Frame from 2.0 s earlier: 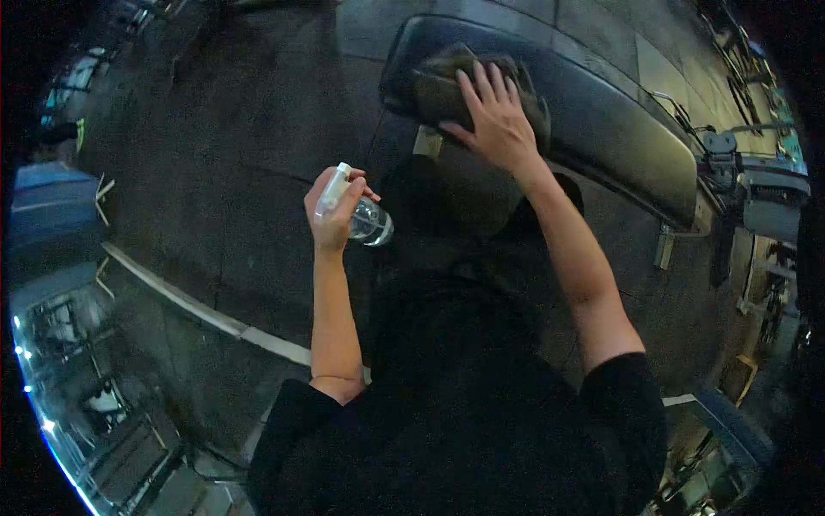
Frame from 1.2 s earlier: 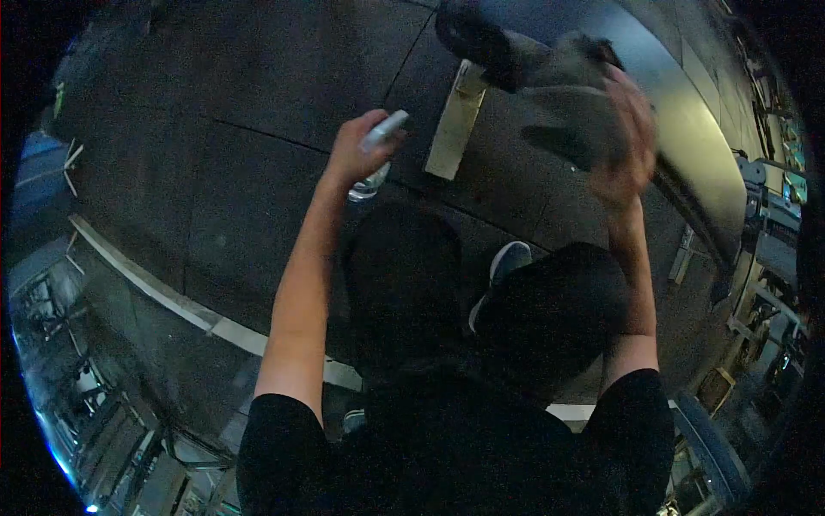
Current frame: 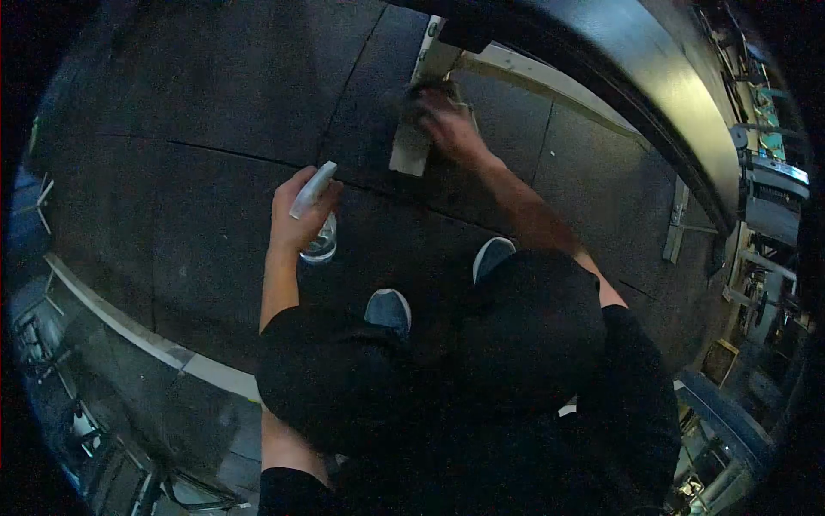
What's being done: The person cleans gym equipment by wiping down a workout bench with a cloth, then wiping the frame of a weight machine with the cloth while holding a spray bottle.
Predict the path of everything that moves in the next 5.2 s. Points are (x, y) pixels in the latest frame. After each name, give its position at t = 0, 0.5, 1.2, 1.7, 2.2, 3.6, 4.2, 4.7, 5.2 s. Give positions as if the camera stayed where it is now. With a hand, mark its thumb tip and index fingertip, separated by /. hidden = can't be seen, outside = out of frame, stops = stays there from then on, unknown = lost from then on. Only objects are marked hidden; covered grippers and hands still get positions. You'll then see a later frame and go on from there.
clear spray bottle with white trigger: (317, 224) (331, 216) (323, 221) (310, 227) (307, 226) (748, 255) (741, 252) stops
dark grey cleaning cloth: (436, 108) (512, 86) (519, 82) (604, 125) (591, 109) (703, 308) (728, 211) (733, 220) (735, 314)
left hand: (341, 188)/(333, 185) (351, 182)/(346, 176) (337, 183)/(333, 175) (325, 185)/(321, 183) (323, 188)/(319, 186) (759, 247)/(752, 241) stops
right hand: (426, 125)/(423, 106) (466, 69)/(476, 53) (469, 85)/(474, 60) (568, 97)/(580, 91) (565, 103)/(576, 88) (709, 326)/(704, 313) (732, 209)/(730, 204) (735, 229)/(730, 220) (751, 334)/(729, 333)

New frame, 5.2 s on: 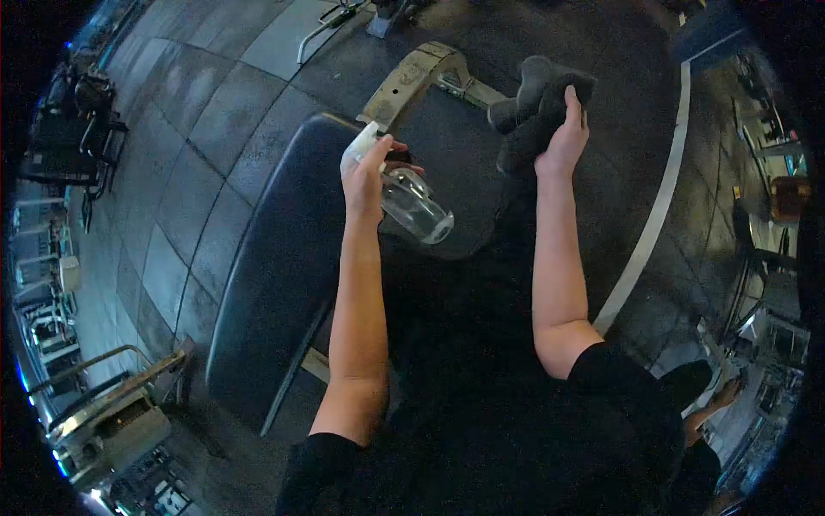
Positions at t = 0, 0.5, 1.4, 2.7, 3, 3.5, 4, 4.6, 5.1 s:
clear spray bottle with white trigger: (402, 193) (432, 136) (264, 280) (265, 318) (269, 300) (265, 307) (265, 305) (267, 302) (267, 318)
dark grey cleaning cloth: (538, 111) (557, 115) (418, 65) (449, 81) (429, 57) (447, 72) (447, 84) (411, 72) (424, 73)
left hand: (387, 134)/(394, 137) (421, 88)/(416, 98) (225, 265)/(228, 261) (232, 321)/(227, 311) (238, 300)/(236, 296) (226, 305)/(227, 296) (229, 300)/(229, 296) (231, 302)/(232, 299) (224, 321)/(229, 313)
right hand: (576, 89)/(577, 104) (582, 93)/(570, 91) (404, 56)/(408, 49) (431, 69)/(427, 80) (421, 53)/(423, 51) (441, 62)/(438, 67) (442, 77)/(435, 69) (412, 83)/(400, 62) (427, 73)/(420, 62)

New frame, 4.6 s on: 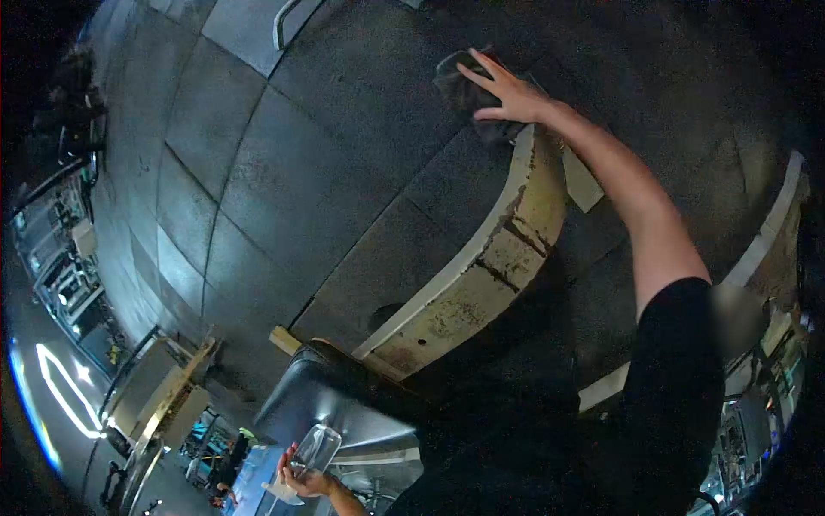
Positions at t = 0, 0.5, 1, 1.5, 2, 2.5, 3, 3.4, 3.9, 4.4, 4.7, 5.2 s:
clear spray bottle with white trigger: (309, 459) (309, 455) (304, 454) (302, 452) (305, 455) (303, 455) (304, 457) (303, 456) (305, 455) (307, 463) (307, 470) (353, 488)
dark grey cleaning cloth: (476, 93) (498, 94) (588, 164) (536, 215) (458, 319) (424, 328) (429, 328) (432, 329) (541, 225) (559, 231) (513, 319) (284, 405)
left hand: (288, 473)/(284, 459) (283, 471)/(281, 455) (290, 464)/(275, 453) (281, 459)/(278, 449) (282, 461)/(282, 454) (280, 461)/(279, 453) (281, 464)/(280, 455) (280, 462)/(279, 455) (282, 462)/(279, 454) (283, 465)/(281, 459) (285, 470)/(280, 464) (338, 485)/(331, 480)
right hand: (475, 114)/(461, 68) (504, 98)/(495, 70) (554, 162)/(574, 133) (565, 203)/(537, 174) (500, 296)/(463, 280) (457, 294)/(414, 282) (381, 339)/(357, 340) (454, 287)/(419, 275) (587, 215)/(553, 187) (572, 188)/(531, 162) (542, 333)/(525, 278) (288, 418)/(264, 407)

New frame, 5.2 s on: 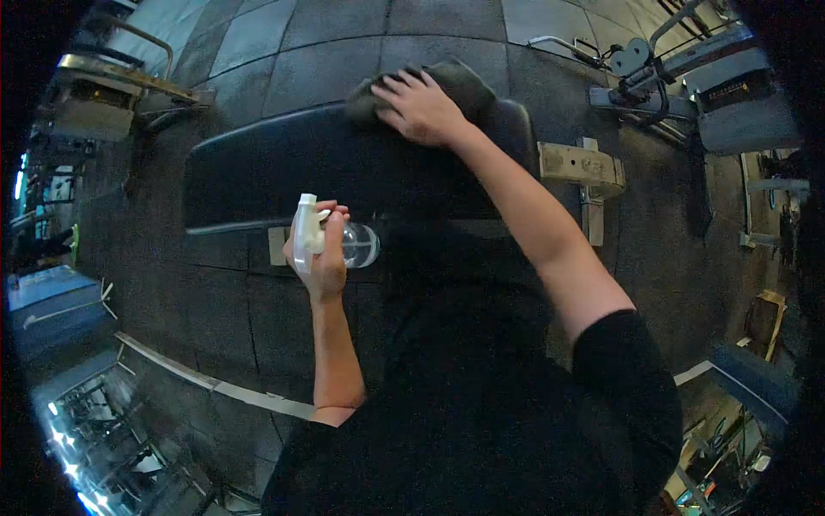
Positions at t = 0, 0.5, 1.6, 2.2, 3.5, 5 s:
clear spray bottle with white trigger: (342, 243) (326, 239) (321, 271) hidden hidden (51, 230)
dark grey cleaning cloth: (423, 98) (515, 177) (538, 174) hidden hidden (49, 213)
left hand: (335, 216)/(332, 203) (314, 206)/(314, 188) (325, 231)/(313, 208) unknown
right hand: (383, 114)/(378, 86) (492, 203)/(495, 170) (538, 192)/(540, 182) unknown

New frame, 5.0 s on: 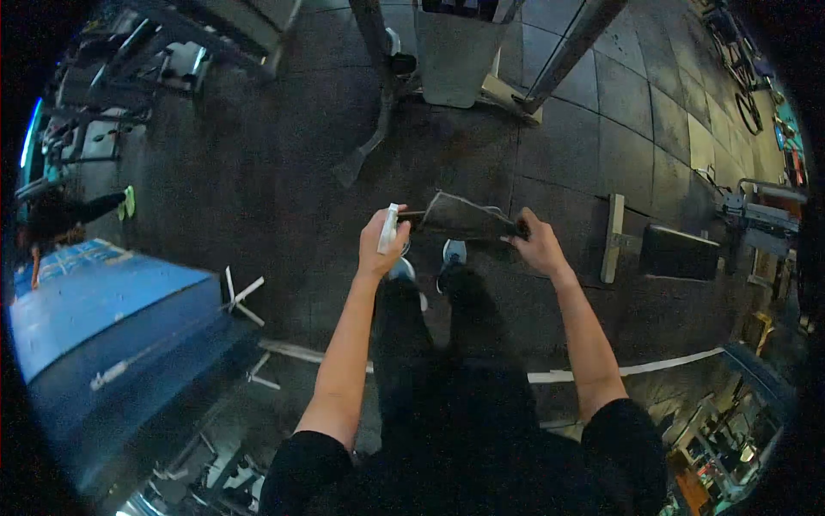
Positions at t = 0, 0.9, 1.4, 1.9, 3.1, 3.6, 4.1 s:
clear spray bottle with white trigger: (393, 236) (379, 175) stops
dark grey cleaning cloth: (467, 219) (451, 171) (426, 194) (437, 193) (446, 193) (445, 194) (449, 186)
left hand: (408, 224)/(403, 208) (389, 180)/(378, 165) (419, 190)/(430, 179) (415, 187)/(416, 184) (403, 221)/(407, 219) (409, 189)/(413, 185) (418, 162)/(420, 155)
right hand: (508, 239)/(519, 227) (459, 174)/(459, 168) (436, 190)/(434, 183) (461, 201)/(461, 195) (482, 237)/(481, 233) (493, 203)/(492, 198) (495, 176)/(499, 172)

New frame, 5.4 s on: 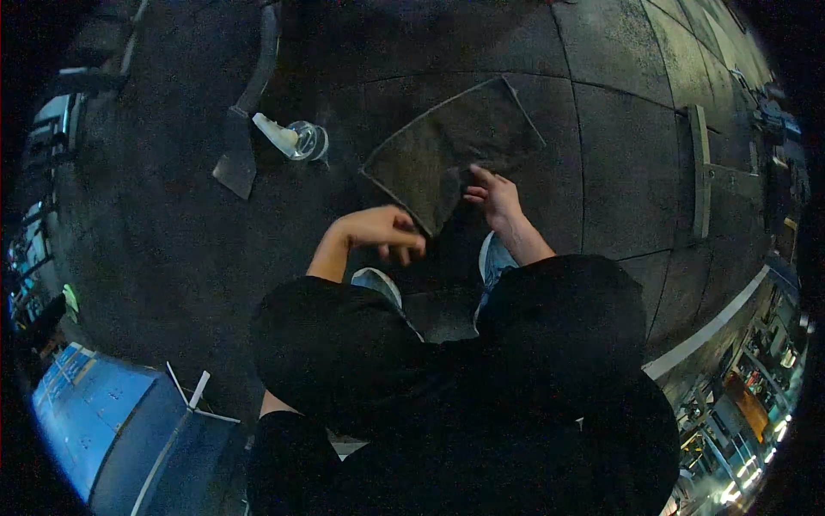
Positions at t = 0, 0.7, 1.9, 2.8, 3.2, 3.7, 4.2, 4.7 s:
clear spray bottle with white trigger: (298, 139) (298, 139) (298, 139) (263, 45) hidden hidden hidden hidden
dark grey cleaning cloth: (451, 150) (458, 182) (437, 139) (684, 55) (724, 149) (726, 153) (688, 85) (666, 36)
left hand: (422, 244)/(418, 245) (426, 152)/(435, 155) (385, 184)/(370, 179) (278, 12)/outside unknown
right hand: (479, 164)/(479, 173) (477, 190)/(471, 181) (462, 177)/(474, 127) (727, 134)/(715, 91) (733, 195)/(731, 155) (732, 165)/(726, 131) (699, 105)/(685, 69) (675, 47)/(655, 14)

